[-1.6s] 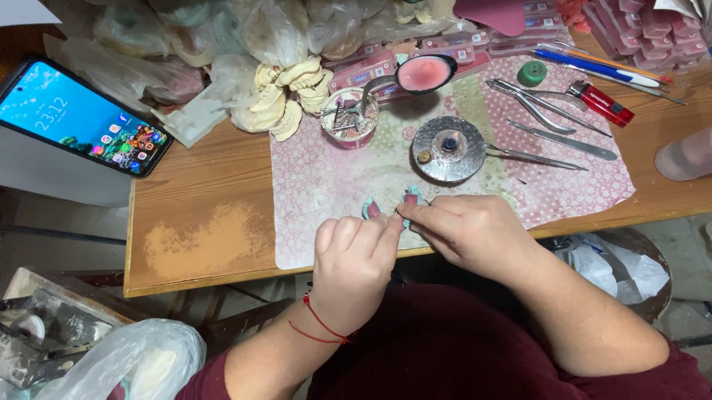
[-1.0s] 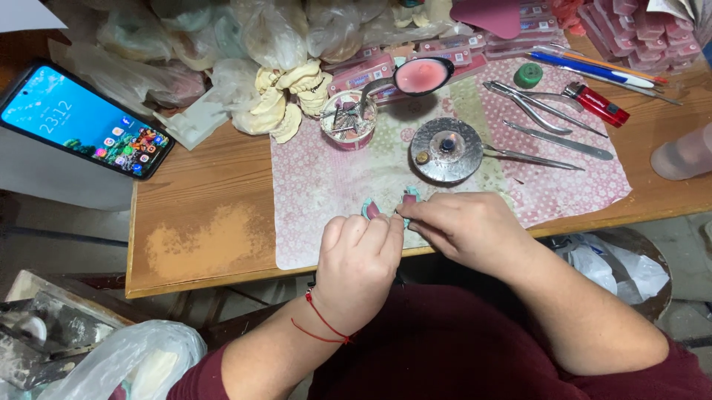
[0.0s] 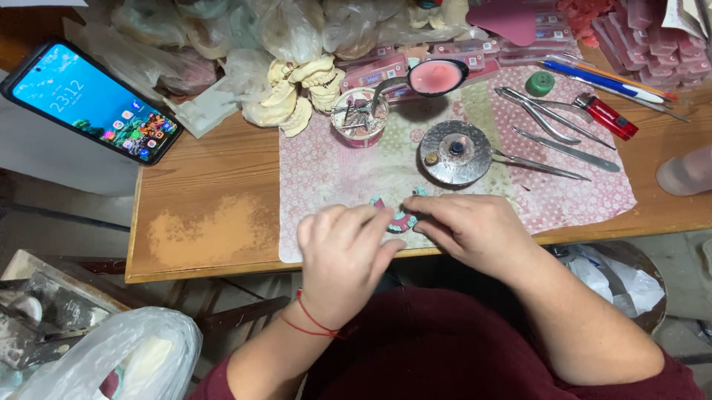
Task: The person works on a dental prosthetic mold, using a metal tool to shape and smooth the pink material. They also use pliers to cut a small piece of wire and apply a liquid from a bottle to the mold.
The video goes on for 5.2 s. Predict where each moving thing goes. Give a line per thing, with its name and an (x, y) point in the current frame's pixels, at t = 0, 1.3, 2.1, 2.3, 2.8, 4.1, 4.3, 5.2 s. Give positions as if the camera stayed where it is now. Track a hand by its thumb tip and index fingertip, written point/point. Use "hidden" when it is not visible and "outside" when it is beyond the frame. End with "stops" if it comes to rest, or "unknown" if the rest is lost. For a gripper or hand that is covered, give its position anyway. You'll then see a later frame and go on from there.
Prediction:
wooden drawer: hidden hidden (507, 247) (575, 282) (595, 363) (584, 350) stops
red and black wire cutters: hidden hidden hidden hidden (676, 355) outside outside outside
short bent wire piece: (403, 207) (441, 207) stops
left hand: (402, 239)/(392, 212) (412, 233)/(405, 209) (415, 299)/(406, 277) (450, 342)/(448, 323) outside (609, 361)/(612, 350) (629, 376)/(640, 348) (581, 321)/(582, 341)
right hand: (417, 223)/(408, 206) (465, 211)/(461, 184) (568, 271)/(562, 257) (581, 331)/(571, 314) outside (679, 380)/(681, 356) (637, 366)/(649, 354) (646, 364)/(651, 361)

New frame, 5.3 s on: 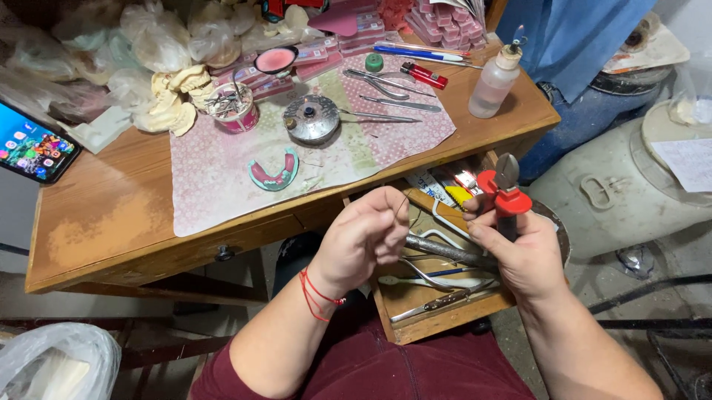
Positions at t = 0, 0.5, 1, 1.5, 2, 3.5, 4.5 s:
red and black wire cutters: (506, 202) (523, 204) (455, 236) (451, 241) (449, 242) (450, 243) (471, 266)
short thin wire piece: (403, 204) (399, 202) (412, 227) (413, 234) (413, 234) (413, 236) hidden
left hand: (393, 213)/(408, 215) (402, 214)/(402, 199) (414, 238)/(427, 204) (410, 245)/(429, 217) (409, 248)/(429, 221) (409, 250)/(428, 219) (445, 244)/(447, 255)
right hand: (469, 230)/(474, 230) (488, 245)/(508, 236) (492, 270)/(454, 246) (483, 270)/(451, 255) (483, 270)/(452, 261) (483, 274)/(452, 266) (486, 266)/(470, 247)

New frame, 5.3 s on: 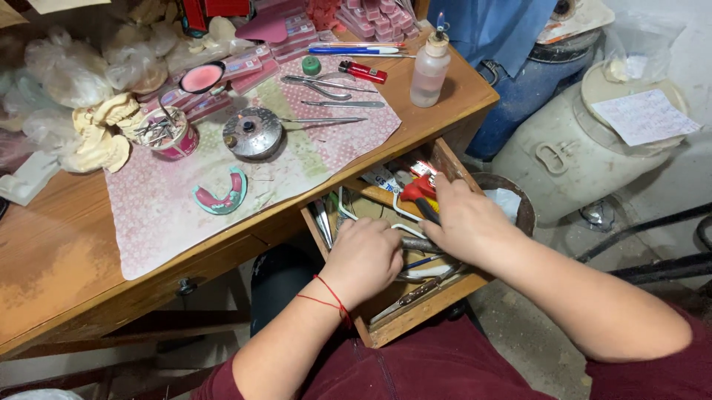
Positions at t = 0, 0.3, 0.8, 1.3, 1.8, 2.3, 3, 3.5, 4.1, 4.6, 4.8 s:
wooden drawer: (405, 244) (405, 244) (396, 230) (362, 190) (355, 190) (355, 190) (355, 190) (355, 190) hidden hidden hidden
red and black wire cutters: (423, 196) (419, 196) (407, 191) hidden hidden hidden hidden hidden hidden hidden hidden
steel pliers: (316, 87) (316, 87) (316, 87) (316, 87) (316, 87) (316, 87) (314, 86) (335, 46) (260, 137) (270, 129) (270, 140)
short thin wire piece: hidden hidden hidden (216, 249) (145, 199) (143, 199) (153, 195) (162, 189) (197, 170) (210, 174) (210, 176)
left hand: (399, 249)/(391, 253) (390, 257)/(387, 256) (333, 292)/(331, 295) (208, 258)/(218, 276) (139, 205)/(151, 213) (139, 201)/(154, 208) (146, 201)/(158, 213) (156, 195)/(159, 193) (174, 173)/(172, 160) (217, 184)/(206, 176) (204, 179)/(197, 181)
right hand: (424, 226)/(438, 178) (429, 232)/(437, 188) (458, 280)/(450, 221) (393, 177)/(398, 132) (328, 80)/(327, 79) (351, 86)/(344, 85) (322, 94)/(339, 99) (340, 67)/(341, 72) (219, 174)/(215, 171) (228, 165)/(224, 162) (225, 172)/(224, 174)

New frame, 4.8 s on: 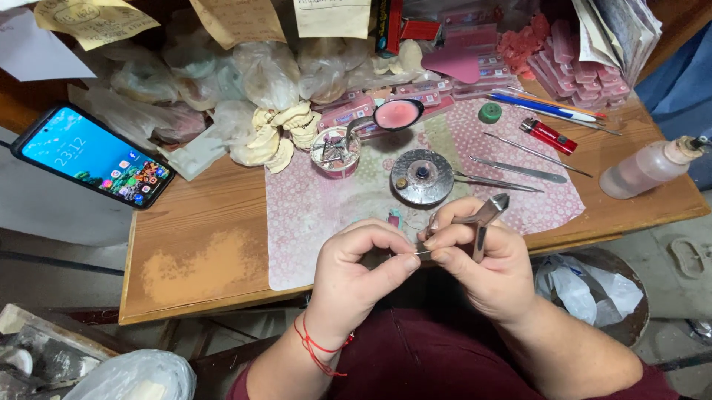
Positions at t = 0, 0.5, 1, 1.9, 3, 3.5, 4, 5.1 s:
steel pliers: (482, 224) (444, 245) (428, 252) (444, 267) (442, 276) (441, 277) (441, 272) (494, 217)
short thin wire piece: (421, 253) (389, 234) (404, 249) (428, 271) (431, 276) (435, 270) (435, 267) (367, 235)
left hand: (418, 258)/(410, 258) (381, 244)/(375, 245) (398, 262)/(391, 261) (421, 282)/(410, 278) (427, 287)/(420, 283) (428, 286)/(422, 284) (432, 284)/(426, 270) (359, 239)/(364, 235)
right hand: (434, 252)/(431, 252) (431, 259)/(411, 267) (430, 269)/(398, 257) (429, 264)/(415, 272) (430, 267)/(424, 278) (428, 270)/(419, 274) (423, 272)/(420, 269) (493, 227)/(501, 220)

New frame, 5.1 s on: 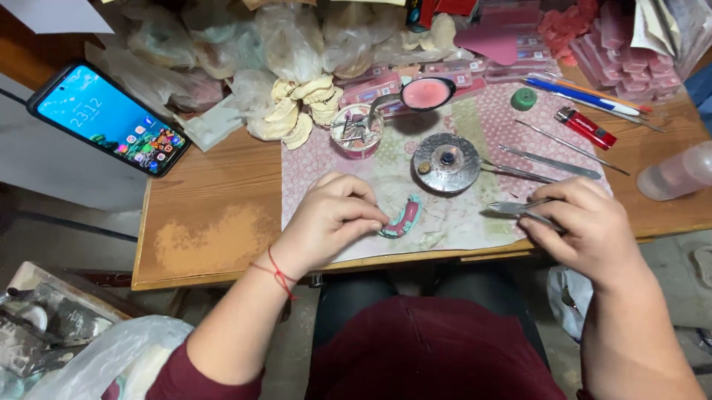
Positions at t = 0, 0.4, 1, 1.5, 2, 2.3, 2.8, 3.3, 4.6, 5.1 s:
short thin wire piece: (392, 221) (392, 220) (392, 217) (340, 192) (347, 187) stops
short bent wire piece: hidden hidden hidden hidden hidden (433, 213) (414, 211) (402, 208) hidden hidden
left hand: (382, 224)/(387, 220) (385, 226)/(389, 219) (382, 223)/(391, 214) (331, 198)/(335, 193) (325, 197)/(332, 187) (386, 225)/(394, 217) (392, 230)/(394, 229) (392, 238)/(391, 232) (389, 231)/(389, 230) (392, 252)/(396, 233)
right hand: (522, 221)/(532, 215) (517, 220)/(529, 210) (516, 220)/(526, 210) (522, 211)/(533, 204) (479, 229)/(484, 224) (441, 231)/(434, 218) (423, 227)/(415, 214) (415, 233)/(404, 203) (418, 229)/(404, 196) (419, 228)/(404, 196)

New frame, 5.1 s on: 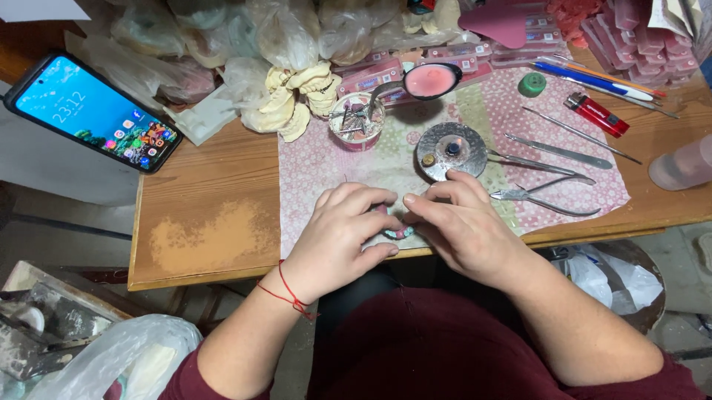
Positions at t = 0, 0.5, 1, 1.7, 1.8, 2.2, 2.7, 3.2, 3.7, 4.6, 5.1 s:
teal dental mold with pink wax: (395, 222) (395, 221) (396, 223) (396, 224) (397, 226) (385, 214) (387, 195) (383, 187) (386, 190) (400, 227) (392, 226)
translucent plastic bottle with nozzle: (684, 166) (684, 166) (684, 166) (684, 166) (706, 159) (656, 185) (434, 228) (424, 237) (426, 237) outside (689, 164)
left hand: (392, 248)/(396, 229) (393, 237)/(399, 227) (396, 249)/(396, 200) (403, 248)/(379, 199) (404, 248)/(383, 203) (389, 232)/(363, 183) (394, 210)/(357, 154) (389, 198)/(358, 150) (391, 200)/(360, 154) (404, 245)/(381, 199) (403, 248)/(369, 200)
right hand: (420, 223)/(404, 191) (417, 229)/(409, 188) (422, 228)/(423, 188) outside (664, 169)/outside (610, 194)/(691, 161) (417, 264)/(431, 204) (408, 267)/(418, 211) (409, 263)/(419, 209) (668, 161)/outside unknown

